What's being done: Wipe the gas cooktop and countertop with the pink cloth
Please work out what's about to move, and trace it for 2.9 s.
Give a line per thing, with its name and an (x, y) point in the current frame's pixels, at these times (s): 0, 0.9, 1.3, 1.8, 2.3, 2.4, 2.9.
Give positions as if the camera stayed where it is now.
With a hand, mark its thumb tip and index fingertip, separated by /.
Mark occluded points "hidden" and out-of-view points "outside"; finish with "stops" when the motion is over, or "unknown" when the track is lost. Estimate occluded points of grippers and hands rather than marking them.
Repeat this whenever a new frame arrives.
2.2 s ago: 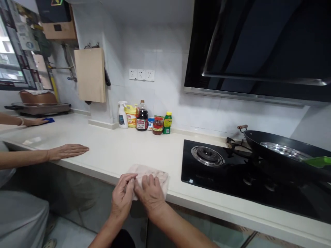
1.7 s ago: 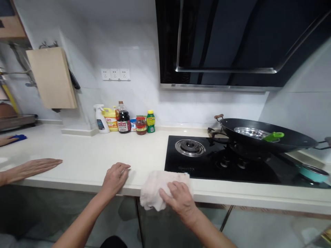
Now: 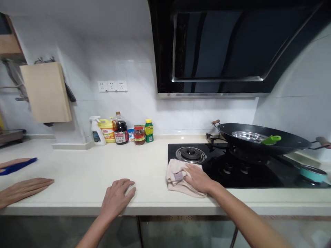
pink cloth: (185, 178) (170, 160) (175, 148) (203, 148) (209, 158) (209, 162) (174, 163)
left hand: (133, 189)/(134, 186) (163, 158)/(165, 155) (166, 166)/(168, 164) (166, 167)/(168, 166) (167, 165)/(168, 165) (168, 166)/(169, 166) (161, 156)/(163, 155)
right hand: (184, 177)/(182, 170) (164, 160)/(164, 155) (174, 149)/(175, 145) (199, 149)/(201, 146) (202, 158)/(207, 155) (200, 163)/(206, 159) (170, 166)/(172, 159)

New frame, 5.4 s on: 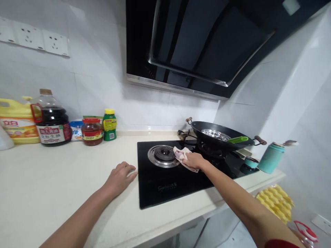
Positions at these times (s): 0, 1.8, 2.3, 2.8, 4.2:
pink cloth: (186, 158) hidden (212, 159) (228, 167) (191, 186)
left hand: (136, 172)/(136, 171) (134, 175)/(134, 171) (133, 174)/(134, 170) (135, 174)/(135, 170) (116, 214)/(116, 205)

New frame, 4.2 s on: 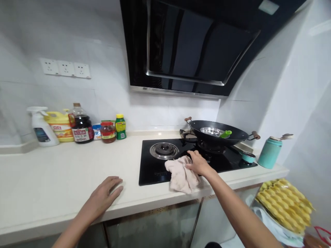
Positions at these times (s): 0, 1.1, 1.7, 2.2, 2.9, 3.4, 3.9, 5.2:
pink cloth: (182, 173) (177, 180) (225, 170) (235, 173) (201, 188) (246, 178) (191, 192) (188, 194)
left hand: (122, 186)/(123, 182) (118, 183)/(116, 180) (118, 183)/(116, 183) (120, 183)/(118, 182) (119, 185)/(117, 183) (121, 183)/(119, 182) (121, 181)/(117, 174) (201, 201)/(199, 184)
right hand: (186, 164)/(186, 153) (177, 182)/(173, 174) (224, 167)/(222, 159) (237, 173)/(235, 168) (204, 202)/(203, 186) (252, 187)/(246, 171) (190, 200)/(185, 185) (196, 173)/(191, 172)

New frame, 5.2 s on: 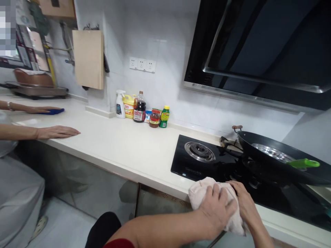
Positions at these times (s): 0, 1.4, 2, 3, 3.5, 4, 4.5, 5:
pink cloth: (215, 203) (114, 167) (173, 190) (95, 159) (118, 164) (132, 146) (154, 175) (141, 147)
left hand: (229, 218)/(233, 200) (118, 181)/(122, 159) (177, 203)/(184, 187) (93, 168)/(103, 153) (124, 167)/(128, 156) (144, 146)/(139, 140) (160, 184)/(163, 166) (149, 147)/(146, 141)
right hand: (231, 187)/(225, 183) (225, 188)/(225, 184) stops

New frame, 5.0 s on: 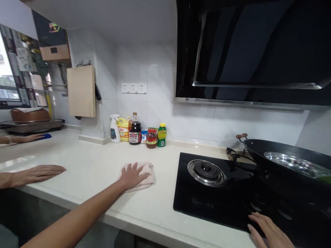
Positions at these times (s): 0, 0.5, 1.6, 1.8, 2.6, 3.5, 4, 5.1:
pink cloth: (139, 176) (166, 159) (140, 191) (135, 171) (175, 162) (235, 205) (200, 210) (167, 228)
left hand: (148, 175)/(144, 167) (173, 157)/(168, 153) (148, 194)/(149, 181) (144, 171)/(142, 166) (183, 162)/(179, 157) (264, 226)/(253, 205) (213, 231)/(209, 204) (182, 247)/(177, 215)

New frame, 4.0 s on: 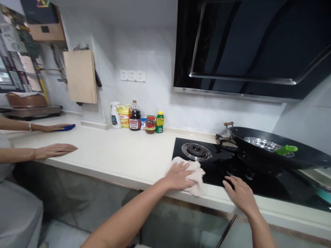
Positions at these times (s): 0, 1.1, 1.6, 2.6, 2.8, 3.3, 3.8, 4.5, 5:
pink cloth: (188, 174) (164, 186) (180, 191) (147, 160) (161, 164) (178, 164) (194, 163) (220, 176) (218, 184)
left hand: (196, 184)/(195, 171) (175, 195)/(171, 178) (187, 209)/(186, 189) (152, 156)/(151, 154) (165, 160)/(165, 156) (186, 164)/(183, 157) (205, 165)/(199, 158) (238, 184)/(228, 167) (240, 208)/(243, 186)
right hand: (225, 182)/(225, 178) (224, 185)/(225, 179) (225, 185)/(226, 180) (224, 184)/(224, 179) (223, 184)/(224, 179) (223, 184)/(224, 179) (228, 179)/(231, 172) (242, 180)/(244, 173) (231, 192)/(228, 182)

